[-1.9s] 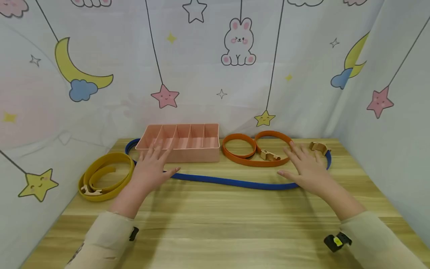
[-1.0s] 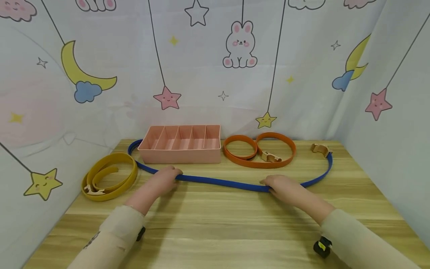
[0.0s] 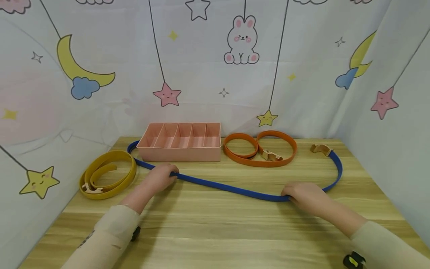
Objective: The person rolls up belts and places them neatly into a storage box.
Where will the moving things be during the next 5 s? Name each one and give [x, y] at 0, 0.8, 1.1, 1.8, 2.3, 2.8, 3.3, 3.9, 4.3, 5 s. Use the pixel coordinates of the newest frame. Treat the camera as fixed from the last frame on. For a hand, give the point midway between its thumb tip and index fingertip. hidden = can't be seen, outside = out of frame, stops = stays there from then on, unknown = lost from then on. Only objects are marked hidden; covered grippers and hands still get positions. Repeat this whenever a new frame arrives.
blue belt with gold buckle: [238, 191] [245, 191] [250, 195] [266, 197] [267, 198] [277, 203] [285, 209] [291, 201] [290, 197] [295, 184]
left hand: [175, 174] [163, 175] [168, 180] [183, 194] [160, 172] [152, 172] [156, 170] [169, 174] [180, 176] [176, 174]
right hand: [281, 196] [300, 195] [304, 193] [273, 195] [270, 195] [279, 199] [289, 204] [296, 197] [294, 192] [255, 196]

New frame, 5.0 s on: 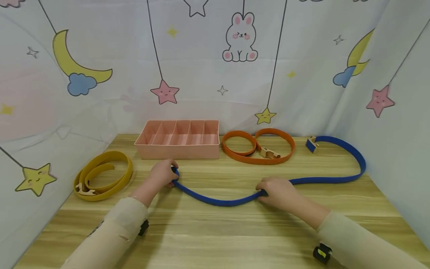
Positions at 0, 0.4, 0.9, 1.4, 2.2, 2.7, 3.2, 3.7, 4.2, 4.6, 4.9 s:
blue belt with gold buckle: [293, 182] [291, 175] [292, 170] [294, 171] [296, 166] [300, 165] [303, 168] [304, 168] [305, 169] [310, 170] [311, 171]
left hand: [174, 172] [180, 172] [188, 176] [194, 176] [196, 183] [203, 191] [210, 187] [212, 183] [208, 182] [212, 176] [214, 177]
right hand: [253, 194] [228, 189] [209, 190] [202, 195] [209, 193] [211, 191] [212, 188] [212, 193] [212, 190] stops

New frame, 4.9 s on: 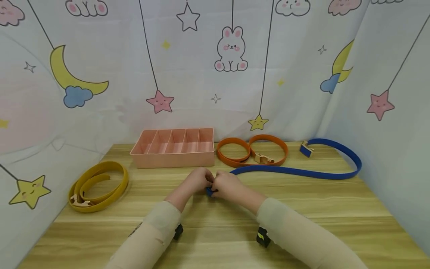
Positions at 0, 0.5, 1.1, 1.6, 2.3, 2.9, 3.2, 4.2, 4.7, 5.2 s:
blue belt with gold buckle: [304, 173] [311, 176] [314, 177] [317, 180] [319, 175] [319, 179] [318, 176] [314, 181] [310, 182] [305, 178]
right hand: [209, 195] [213, 193] [211, 193] [215, 192] [213, 193] [214, 192] [217, 192] [212, 194] [219, 194] [216, 192]

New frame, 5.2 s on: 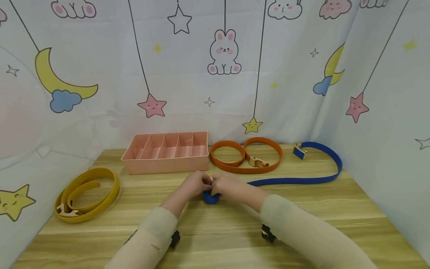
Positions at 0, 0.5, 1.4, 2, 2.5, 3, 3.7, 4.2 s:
blue belt with gold buckle: [300, 181] [294, 184] [283, 186] [279, 190] [277, 194] [266, 188] [266, 196] [215, 203]

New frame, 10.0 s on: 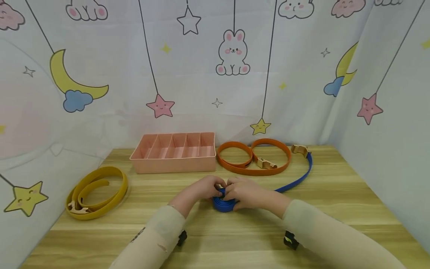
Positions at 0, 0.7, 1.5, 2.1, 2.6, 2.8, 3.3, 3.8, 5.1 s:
blue belt with gold buckle: [224, 203] [219, 203] [224, 204] [217, 199] [218, 199] [220, 200] [219, 198] [218, 197] [219, 202]

